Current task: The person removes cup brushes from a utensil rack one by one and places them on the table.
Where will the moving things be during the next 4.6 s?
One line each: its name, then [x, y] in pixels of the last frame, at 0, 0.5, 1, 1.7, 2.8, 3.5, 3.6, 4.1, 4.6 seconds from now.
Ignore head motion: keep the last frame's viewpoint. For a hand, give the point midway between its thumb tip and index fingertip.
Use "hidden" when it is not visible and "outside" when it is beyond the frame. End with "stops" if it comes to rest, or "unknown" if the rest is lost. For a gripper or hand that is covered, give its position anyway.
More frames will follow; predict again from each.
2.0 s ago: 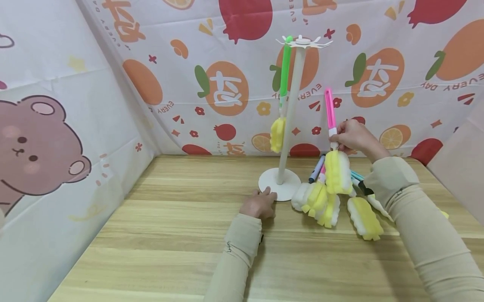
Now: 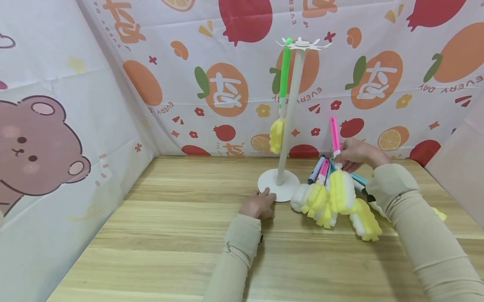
pink-handled sponge cup brush: [338, 166] [338, 174] [337, 180] [338, 187] stops
right hand: [322, 161] [323, 168] [321, 172] [324, 186] [325, 188] [326, 168] [322, 165] [316, 153] [313, 143]

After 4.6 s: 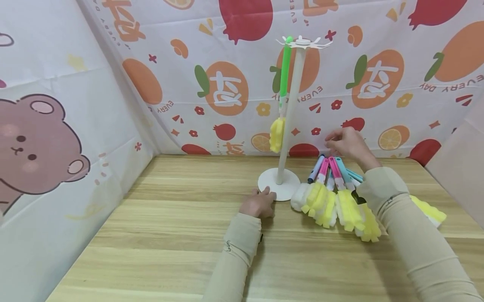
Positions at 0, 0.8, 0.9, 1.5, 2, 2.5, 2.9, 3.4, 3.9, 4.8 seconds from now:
right hand: [313, 142] [304, 132] [303, 131] [298, 124] [295, 116] [291, 112] [284, 111] [281, 107] [277, 98] [273, 102]

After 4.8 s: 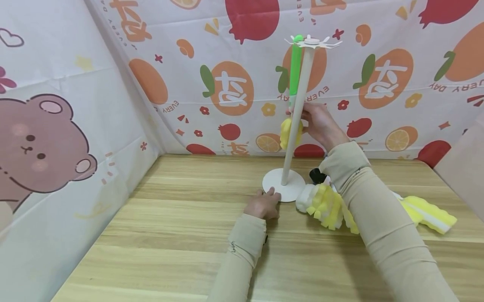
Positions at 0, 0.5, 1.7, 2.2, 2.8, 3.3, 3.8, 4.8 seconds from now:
green-handled sponge cup brush: [293, 99] [295, 98] [307, 97] [312, 101] [321, 106] [325, 112] [326, 116] [333, 132]
right hand: [278, 102] [282, 103] [294, 102] [300, 105] [309, 110] [313, 115] [314, 119] [321, 133]

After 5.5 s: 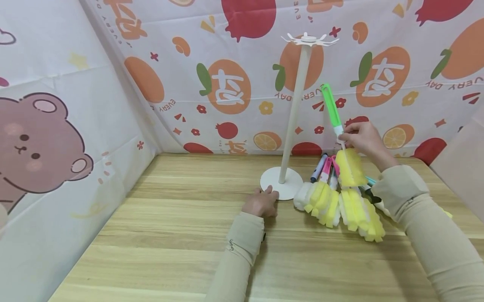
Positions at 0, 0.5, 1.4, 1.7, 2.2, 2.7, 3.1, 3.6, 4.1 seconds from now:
green-handled sponge cup brush: [340, 133] [345, 135] [355, 146] [357, 153] [359, 159] [361, 164] [361, 171] [361, 181] [361, 181]
right hand: [328, 135] [335, 138] [343, 148] [345, 154] [348, 163] [351, 169] [352, 176] [351, 182] [350, 182]

